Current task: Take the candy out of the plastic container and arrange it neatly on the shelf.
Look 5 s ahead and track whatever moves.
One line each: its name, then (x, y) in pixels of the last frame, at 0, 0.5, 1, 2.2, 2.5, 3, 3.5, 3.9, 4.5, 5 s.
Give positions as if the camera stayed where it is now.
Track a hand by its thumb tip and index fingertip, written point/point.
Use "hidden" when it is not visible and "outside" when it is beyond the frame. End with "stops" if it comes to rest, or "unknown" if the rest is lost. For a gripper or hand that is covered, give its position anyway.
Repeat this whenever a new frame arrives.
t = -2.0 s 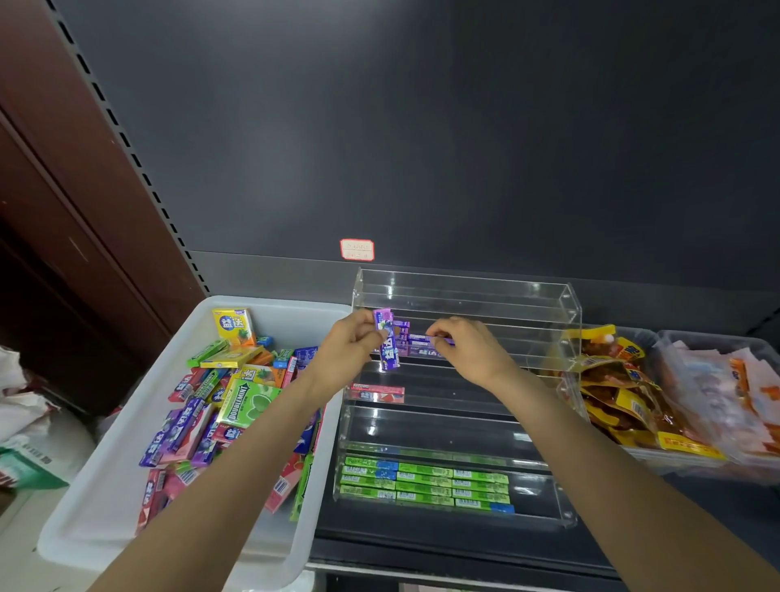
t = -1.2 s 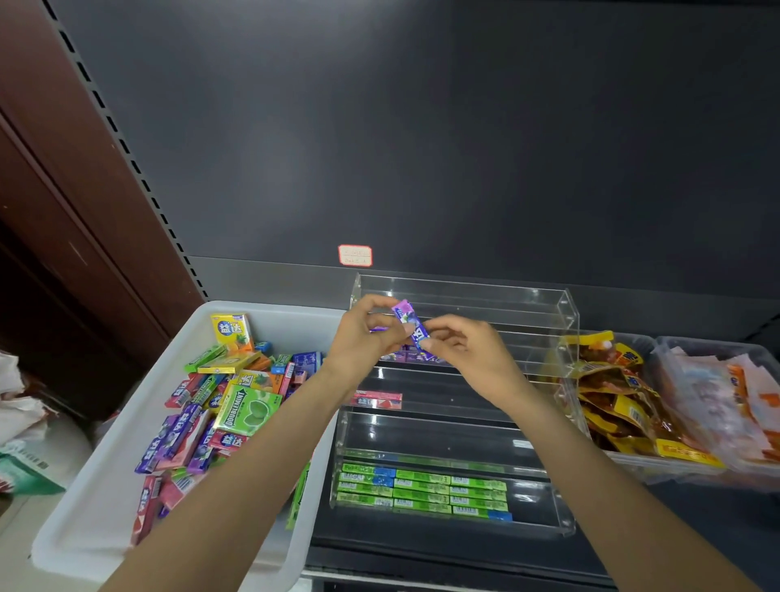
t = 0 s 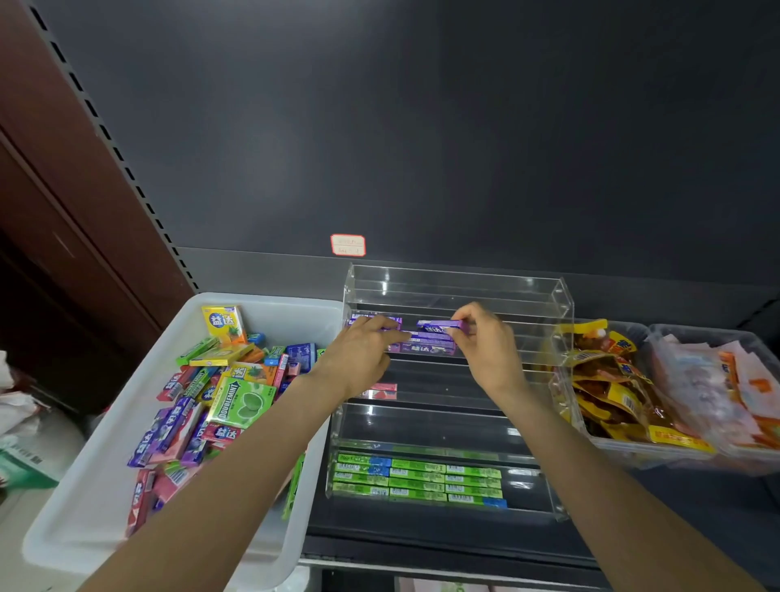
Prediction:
purple gum stick pack: hidden hidden hidden hidden hidden hidden hidden (199, 395) (384, 318) (470, 319)
purple gum stick pack: hidden hidden hidden hidden hidden hidden hidden (114, 401) (322, 335) (407, 343)
left hand: (386, 348)/(410, 325) (395, 344)/(411, 315) (396, 344)/(410, 313) (225, 376)/(230, 363) (178, 405)/(192, 377) (177, 431)/(194, 387) (170, 439)/(190, 404) (127, 383)/(144, 368) (306, 307)/(321, 308) (383, 314)/(396, 318)
right hand: (450, 331)/(454, 320) (447, 332)/(445, 309) (448, 331)/(445, 319) (289, 363)/(283, 354) (230, 399)/(241, 364) (183, 452)/(199, 394) (187, 447)/(198, 410) (207, 383)/(208, 375) (408, 322)/(405, 313) (487, 321)/(485, 313)

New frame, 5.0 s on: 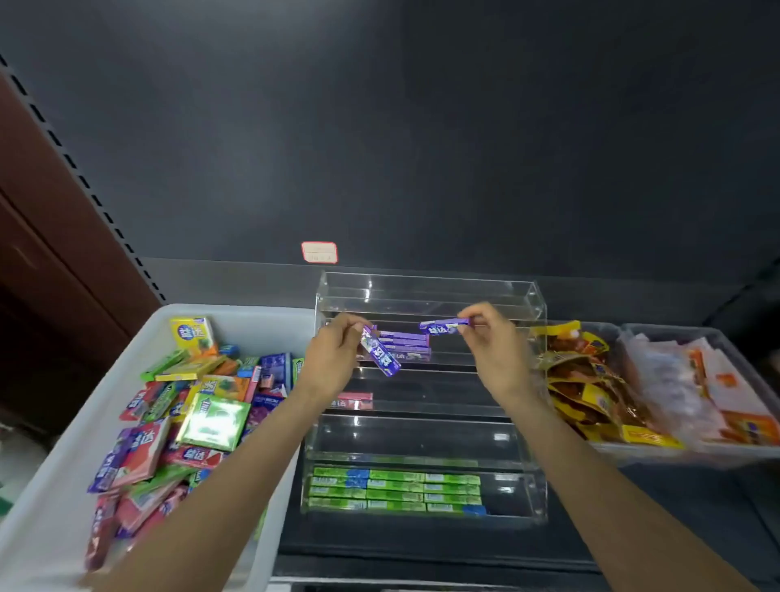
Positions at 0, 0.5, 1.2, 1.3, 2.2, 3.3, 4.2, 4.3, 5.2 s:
purple gum stick pack: (445, 325) (430, 330) (402, 329) stops
purple gum stick pack: (379, 352) (374, 347) (376, 342) (383, 348) (463, 345) (460, 356) stops
pink gum stick pack: (195, 455) (195, 455) (195, 455) (195, 455) (195, 455) (195, 455) (195, 455) (195, 455) (214, 431)
left hand: (356, 322)/(370, 326) (348, 318)/(360, 321) (347, 317)/(359, 314) (361, 318)/(373, 315) (388, 362)/(410, 329) (279, 362)/(285, 347) (186, 419)/(196, 367) (185, 421)/(196, 376) (195, 423)/(200, 422)
right hand: (461, 326)/(459, 318) (449, 334)/(446, 320) (423, 333)/(423, 328) (412, 333)/(410, 322) (464, 347)/(463, 338) (344, 352)/(335, 340) (231, 386)/(244, 364) (233, 383)/(244, 358) (248, 376)/(249, 359)

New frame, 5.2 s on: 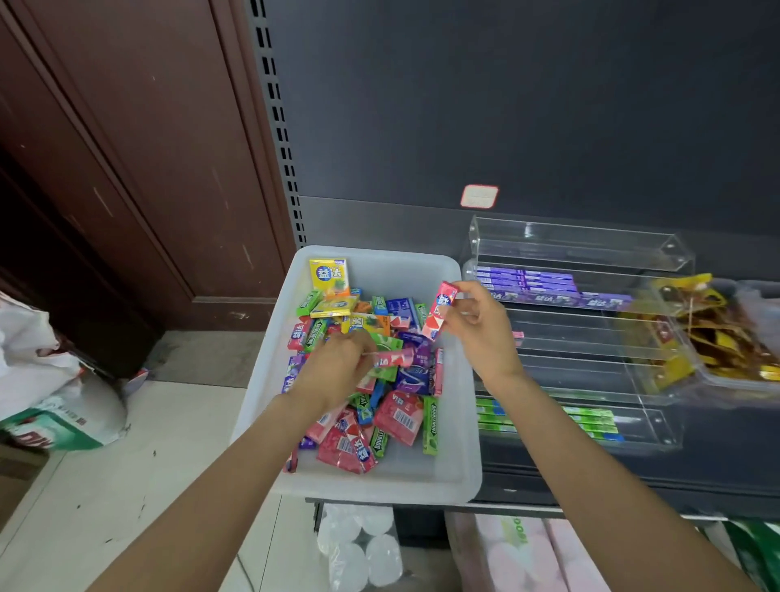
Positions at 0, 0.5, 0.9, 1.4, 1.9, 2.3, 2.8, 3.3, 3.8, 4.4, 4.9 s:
pink gum stick pack: (439, 310) (557, 316) (530, 324) (488, 329) (497, 330) stops
pink gum stick pack: (391, 358) (498, 311) (488, 309) (473, 310) (517, 313) (532, 317) (495, 321) stops
left hand: (375, 350)/(374, 349) (480, 312)/(479, 315) (468, 313)/(474, 318) (460, 311)/(458, 316) (501, 309)/(504, 309) (486, 331)/(483, 309) (482, 336)/(479, 321) (483, 333)/(481, 308) (480, 335)/(480, 309) (394, 334)/(393, 314) (361, 338)/(350, 291)
right hand: (440, 305)/(441, 290) (566, 323)/(563, 297) (543, 325)/(529, 313) (500, 325)/(488, 321) (537, 310)/(527, 297) (561, 319)/(553, 307) (530, 322)/(515, 311) (524, 321)/(510, 315) (519, 325)/(509, 315) (458, 311)/(443, 303) (392, 316)/(393, 301)

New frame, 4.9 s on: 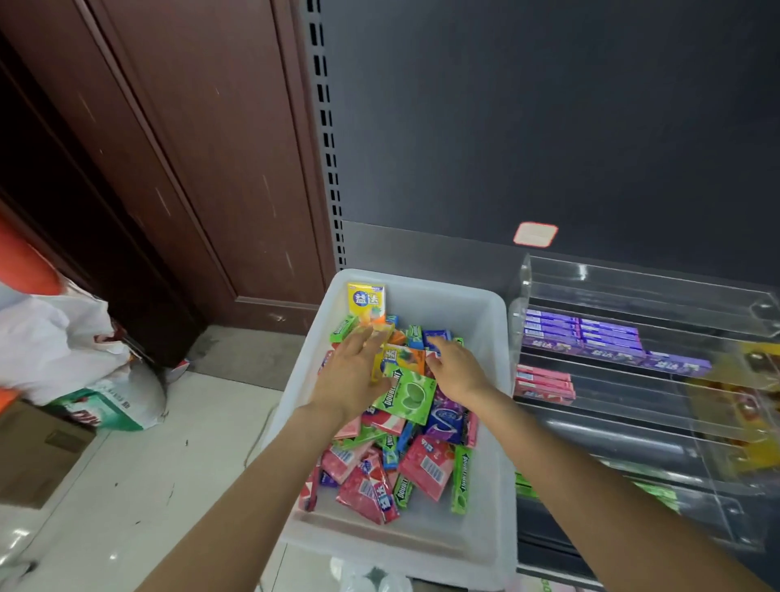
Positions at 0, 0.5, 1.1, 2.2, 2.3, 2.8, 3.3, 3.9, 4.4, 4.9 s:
pink gum stick pack: hidden (437, 337) (392, 340) (431, 328) (464, 331) (604, 384) (605, 385) (621, 392) (606, 392) (579, 377)
flat pink square gum pack: (385, 421) (385, 421) (385, 421) (491, 359) (539, 364) (687, 432) (683, 434) (580, 389) (557, 364) (563, 366)
left hand: (393, 375)/(386, 322) (389, 346)/(393, 315) (373, 331)/(379, 329) (409, 327)/(417, 327) (443, 333)/(451, 332) (621, 378)/(635, 380) (636, 406)/(642, 382) (549, 377)/(546, 351) (527, 357)/(526, 336) (531, 358)/(530, 337)
right hand: (427, 352)/(430, 334) (450, 334)/(444, 326) (422, 371)/(424, 364) (508, 328)/(509, 325) (553, 329)/(551, 327) (676, 387)/(668, 377) (674, 383)/(661, 382) (655, 393)/(644, 381) (640, 390)/(627, 380) (604, 381)/(603, 374)

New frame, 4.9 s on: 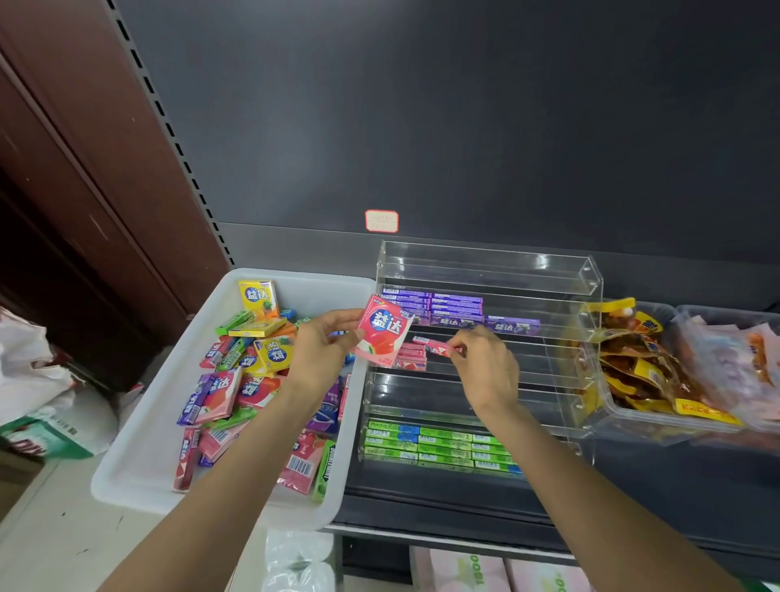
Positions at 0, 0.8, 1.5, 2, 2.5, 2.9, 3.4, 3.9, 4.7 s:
pink gum stick pack: (436, 347) (413, 339) (403, 338) stops
flat pink square gum pack: (383, 330) (376, 331) (559, 346) (565, 339) (565, 340) stops
left hand: (361, 327)/(364, 309) (355, 332)/(357, 317) (540, 337)/(545, 324) (546, 328)/(544, 321) (552, 325)/(545, 310) (558, 325)/(551, 314) (564, 327)/(556, 309) (560, 325)/(557, 304) (221, 361)/(229, 347)
right hand: (446, 346)/(449, 341) (421, 347)/(418, 336) (585, 336)/(580, 323) (585, 329)/(587, 312) (591, 330)/(593, 310) (593, 335)/(589, 319) (597, 333)/(594, 317) (592, 332)/(599, 306) (292, 354)/(286, 343)

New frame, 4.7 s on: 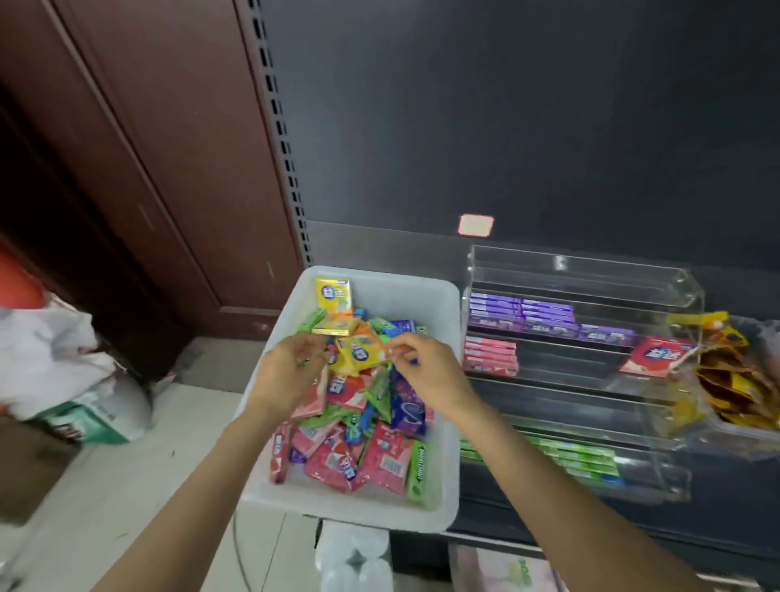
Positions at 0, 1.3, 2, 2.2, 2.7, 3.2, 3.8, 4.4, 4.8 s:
green gum stick pack with blue end: hidden (369, 391) (377, 377) (397, 367) (609, 420) (682, 455) (543, 409) (485, 413) (485, 413)
flat green Doublemint gum pack: (379, 391) (338, 411) (347, 392) (353, 379) (522, 401) (592, 433) (495, 366) (456, 366) (457, 367)
left hand: (322, 359)/(328, 346) (323, 417)/(341, 378) (322, 411)/(327, 397) (334, 363)/(336, 359) (506, 382)/(510, 385) (570, 411)/(577, 416) (465, 350)/(472, 353) (426, 348)/(433, 353) (424, 349)/(432, 351)
right hand: (395, 355)/(385, 344) (358, 401)/(357, 388) (388, 361)/(384, 345) (414, 352)/(409, 339) (625, 413)/(626, 406) (704, 458)/(708, 452) (563, 410)/(560, 403) (501, 409)/(489, 402) (490, 413)/(481, 400)

